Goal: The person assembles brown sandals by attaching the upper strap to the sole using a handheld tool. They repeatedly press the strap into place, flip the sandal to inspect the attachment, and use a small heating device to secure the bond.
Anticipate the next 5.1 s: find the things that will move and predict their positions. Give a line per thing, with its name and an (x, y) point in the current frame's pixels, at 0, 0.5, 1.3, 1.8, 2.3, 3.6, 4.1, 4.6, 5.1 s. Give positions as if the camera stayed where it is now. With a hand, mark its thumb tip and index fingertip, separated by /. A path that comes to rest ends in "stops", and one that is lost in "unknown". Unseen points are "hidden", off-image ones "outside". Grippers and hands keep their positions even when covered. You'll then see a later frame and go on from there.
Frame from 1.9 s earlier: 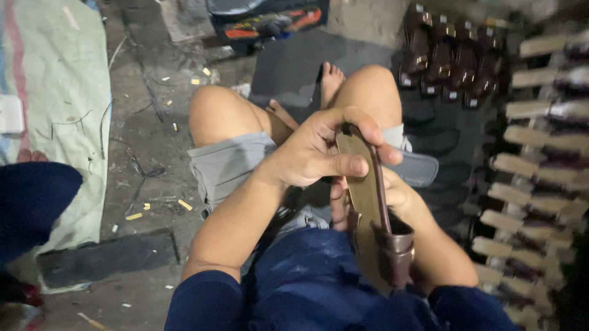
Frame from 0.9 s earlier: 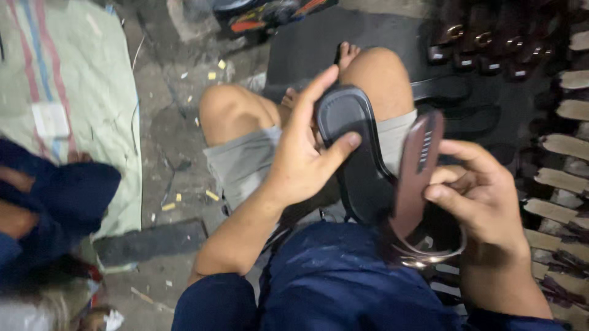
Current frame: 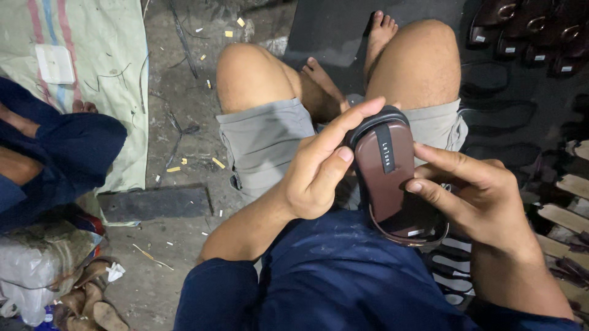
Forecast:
brown sandal upper with gold buckle: (396, 187) (395, 185) (374, 152) (440, 143) (410, 163) (384, 154) (383, 153) (379, 155) (375, 120)
black sandal sole: (359, 165) (369, 167) (370, 115) (413, 126) (380, 144) (360, 114) (357, 114) (355, 117) (388, 58)
left hand: (349, 147)/(371, 106) (375, 154)/(376, 110) (296, 98)/(285, 62) (360, 196)/(359, 146) (399, 196)/(401, 174) (365, 138)/(361, 83) (360, 131)/(362, 84) (356, 133)/(359, 92) (332, 103)/(321, 62)
right hand: (417, 187)/(418, 147) (414, 190)/(414, 147) (458, 208)/(439, 162) (516, 101)/(516, 99) unknown

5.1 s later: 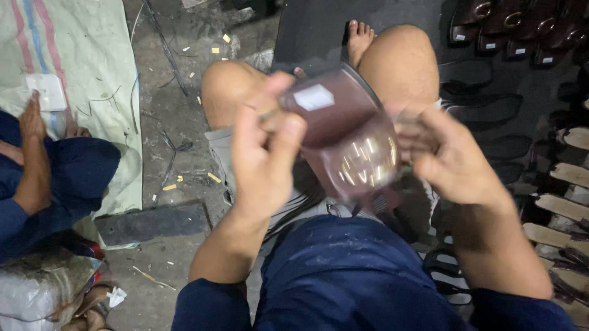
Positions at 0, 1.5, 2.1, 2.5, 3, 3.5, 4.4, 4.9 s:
brown sandal upper with gold buckle: (348, 143) (389, 63) (342, 165) (317, 168) (305, 187) (301, 188) (287, 169) (291, 178)
black sandal sole: (354, 83) (378, 72) (322, 159) (300, 172) (290, 188) (276, 162) (279, 171) (282, 176)
black-handled hammer: (392, 229) (392, 229) (392, 229) (392, 229) (394, 214) (348, 284) (272, 192) (289, 177)
left hand: (303, 131)/(290, 92) (385, 95)/(374, 76) (336, 137)/(331, 77) (294, 129)/(264, 87) (271, 139)/(246, 104) (270, 144)/(250, 107) (271, 143)/(254, 113) (264, 148)/(254, 115)
right hand: (395, 162)/(396, 110) (411, 70)/(399, 74) (406, 212)/(397, 172) (387, 210)/(377, 173) (406, 189)/(406, 158) (371, 240)/(367, 224) (305, 195)/(307, 187) (302, 188)/(300, 177)

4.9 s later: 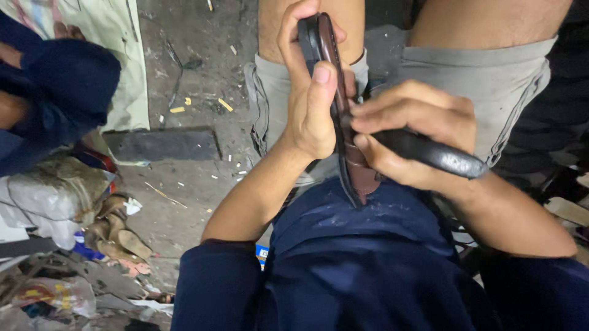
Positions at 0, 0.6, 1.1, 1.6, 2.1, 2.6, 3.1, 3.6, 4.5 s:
brown sandal upper with gold buckle: (348, 120) (358, 133) (414, 145) (508, 65) (448, 76) (370, 43) (367, 16) (347, 9) (377, 122)
black sandal sole: (336, 115) (333, 120) (386, 157) (463, 49) (414, 99) (346, 54) (342, 28) (324, 25) (355, 126)
black-handled hammer: (414, 147) hidden hidden hidden hidden (472, 275) (479, 187) (526, 67) (451, 169)
left hand: (320, 72)/(305, 15) (262, 4)/(346, 17) (387, 95)/(406, 120) (452, 216)/(462, 185) (402, 181)/(448, 100) (343, 120)/(350, 52) (340, 115)/(321, 29) (348, 115)/(323, 36) (353, 108)/(326, 34)
right hand: (362, 136)/(365, 122) (405, 118)/(411, 101) (423, 193)/(439, 179) (446, 221)/(465, 226) (430, 225)/(440, 220) (394, 193)/(404, 181) (387, 155)/(388, 141) (375, 67)/(377, 52) (399, 171)/(401, 159)

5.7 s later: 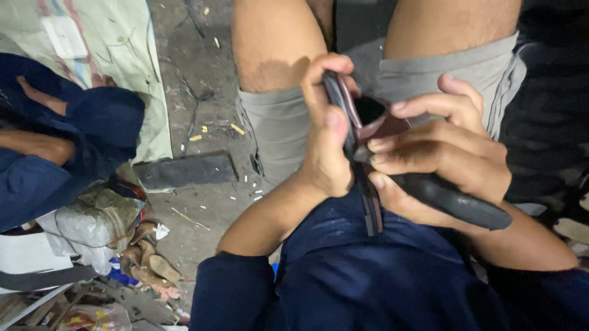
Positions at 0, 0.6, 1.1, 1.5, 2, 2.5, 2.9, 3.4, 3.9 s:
brown sandal upper with gold buckle: (370, 138) (369, 158) (380, 171) (366, 144) (357, 131) (380, 181) (418, 118) (418, 147) (363, 126)
black sandal sole: (353, 147) (357, 169) (368, 182) (332, 149) (341, 138) (368, 187) (399, 229) (376, 111) (337, 123)
black-handled hammer: (423, 188) (453, 212) (491, 192) (520, 155) (443, 169) (464, 203) (493, 244) (483, 234) (421, 235)
left hand: (331, 113)/(336, 68) (321, 111)/(355, 110) (345, 132)/(370, 127) (280, 63)/(347, 90) (308, 71)/(351, 113) (359, 134)/(376, 155) (395, 233)/(410, 168) (377, 247)/(396, 138) (340, 132)/(350, 82)
right hand: (372, 174)/(382, 159) (389, 189)/(396, 184) (419, 209)/(412, 193) (430, 172)/(433, 152) (385, 166)/(397, 148) (400, 187)/(410, 174) (416, 219)/(426, 210) (418, 225)/(423, 208) (376, 229)/(384, 219)

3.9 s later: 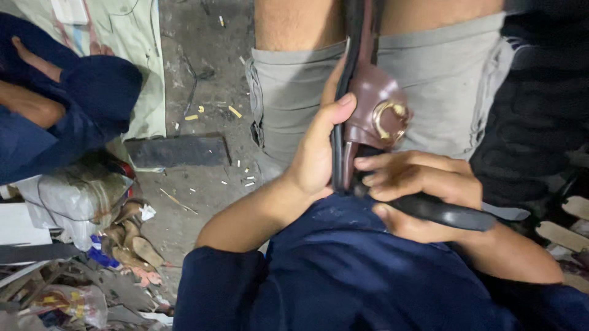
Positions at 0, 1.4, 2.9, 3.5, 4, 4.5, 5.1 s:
brown sandal upper with gold buckle: (368, 97) (341, 74) (331, 115) (348, 106) (338, 99) (351, 111) (362, 124)
black sandal sole: (342, 92) (318, 67) (309, 85) (333, 82) (320, 79) (332, 87) (346, 103)
black-handled hammer: (419, 205) (412, 171) (420, 143) (403, 167) (414, 169) (426, 172) hidden
left hand: (346, 97)/(357, 54) (327, 67)/(290, 12) (330, 82)/(283, 33) (324, 91)/(301, 47) (297, 70)/(285, 27) (338, 70)/(311, 21) (365, 101)/(330, 42)
right hand: (374, 200)/(383, 189) (372, 171)/(374, 154) (381, 154)/(382, 137) (366, 147)/(372, 143) (373, 162)/(383, 154) (410, 162)/(399, 139) (377, 170)/(377, 160)

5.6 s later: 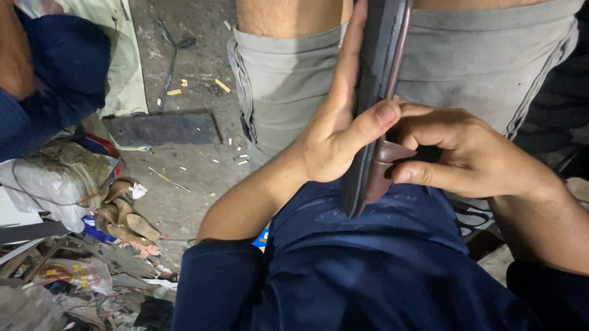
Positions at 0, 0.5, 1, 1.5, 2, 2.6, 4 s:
brown sandal upper with gold buckle: (387, 124) (386, 118) (348, 112) (352, 105) (364, 102) (385, 131) outside
black sandal sole: (370, 92) (368, 89) (325, 79) (335, 82) (353, 79) (372, 86) outside
black-handled hammer: hidden hidden (494, 163) (431, 176) (438, 173) hidden (439, 142)
left hand: (390, 110)/(353, 18) (384, 106)/(334, 18) (354, 78)/outside (307, 64)/(302, 3) (333, 59)/(319, 1) (401, 99)/(340, 5) outside
right hand: (401, 183)/(400, 166) (397, 155)/(397, 153) (463, 173)/(461, 131) (374, 159)/(382, 152) (379, 151)/(381, 145) (400, 177)/(397, 159) outside

